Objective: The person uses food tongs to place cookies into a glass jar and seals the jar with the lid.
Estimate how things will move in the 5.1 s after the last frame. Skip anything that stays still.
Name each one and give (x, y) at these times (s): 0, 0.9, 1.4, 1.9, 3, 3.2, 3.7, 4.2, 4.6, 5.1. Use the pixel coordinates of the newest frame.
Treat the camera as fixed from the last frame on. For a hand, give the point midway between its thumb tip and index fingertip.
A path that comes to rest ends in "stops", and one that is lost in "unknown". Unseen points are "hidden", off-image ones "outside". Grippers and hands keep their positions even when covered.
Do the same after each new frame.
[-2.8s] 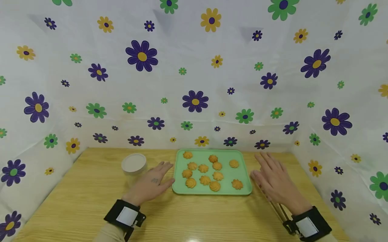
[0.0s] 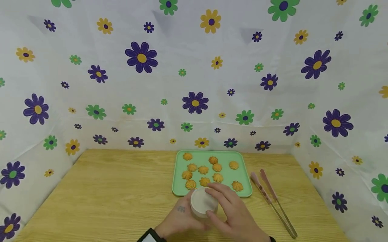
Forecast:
clear glass jar: (204, 208) (208, 215) (208, 211) stops
round white jar lid: (204, 200) (210, 207) (210, 204) stops
left hand: (203, 201) (214, 208) (212, 205) (211, 202) (213, 204) (213, 205) (212, 204) (212, 206) (211, 204) (210, 201)
right hand: (199, 195) (194, 199) (193, 198) (193, 197) (192, 200) stops

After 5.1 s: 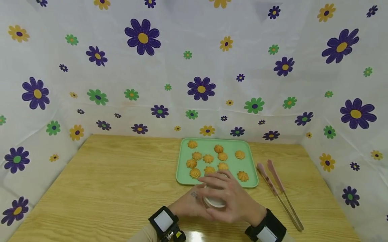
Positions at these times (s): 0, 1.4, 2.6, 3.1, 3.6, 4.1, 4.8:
right hand: (194, 194) (200, 183) (198, 192) (200, 183) (198, 180) (197, 185) (195, 191)

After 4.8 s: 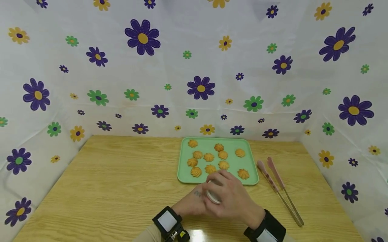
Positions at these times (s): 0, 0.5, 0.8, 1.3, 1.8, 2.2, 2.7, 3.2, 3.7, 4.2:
left hand: (216, 190) (216, 192) (216, 190) (214, 187) (215, 189) (215, 190) (217, 191) (217, 193) (218, 198) (219, 195)
right hand: (196, 189) (196, 191) (199, 183) (196, 179) (198, 183) (199, 184) (197, 187) (198, 192) (198, 193) (200, 189)

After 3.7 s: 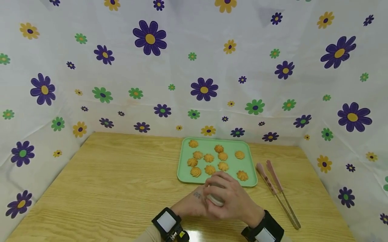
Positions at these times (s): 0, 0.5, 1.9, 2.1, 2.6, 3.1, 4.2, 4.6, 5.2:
round white jar lid: (216, 194) (218, 193) (240, 195) (240, 201) (244, 208) stops
right hand: (198, 192) (201, 187) (231, 176) (230, 181) (234, 193) (236, 194) (241, 187) (264, 177) (264, 185)

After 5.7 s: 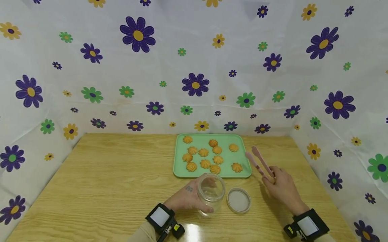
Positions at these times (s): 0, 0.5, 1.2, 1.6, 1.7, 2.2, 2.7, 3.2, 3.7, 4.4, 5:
pink-tipped metal food tongs: (272, 179) (266, 182) (264, 185) (263, 185) (263, 186) (261, 185) (260, 185) (260, 185) (260, 185) (254, 186) (249, 186)
golden swirl cookie: (237, 167) (237, 167) (237, 167) (237, 167) (237, 167) (234, 165) (233, 165) (232, 166) (233, 166) (226, 170) (226, 169)
right hand: (255, 169) (249, 171) (247, 173) (245, 174) (245, 174) (244, 173) (244, 173) (243, 173) (244, 174) (239, 176) (234, 175)

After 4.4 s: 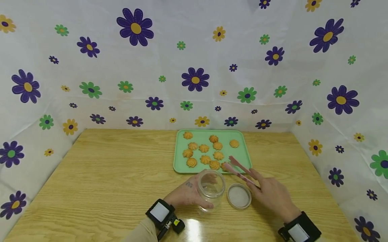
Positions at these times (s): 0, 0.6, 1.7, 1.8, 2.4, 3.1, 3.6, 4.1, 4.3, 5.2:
pink-tipped metal food tongs: (254, 183) (249, 183) (246, 184) (246, 184) (249, 182) (240, 184) (242, 183) (242, 184) (242, 184) (252, 181)
golden swirl cookie: (226, 167) (226, 165) (225, 164) (225, 164) (218, 166) (219, 165) (219, 164) (219, 165) (219, 164) (223, 156)
right hand: (239, 173) (234, 171) (236, 181) (237, 181) (239, 179) (229, 181) (231, 181) (231, 182) (232, 182) (238, 180)

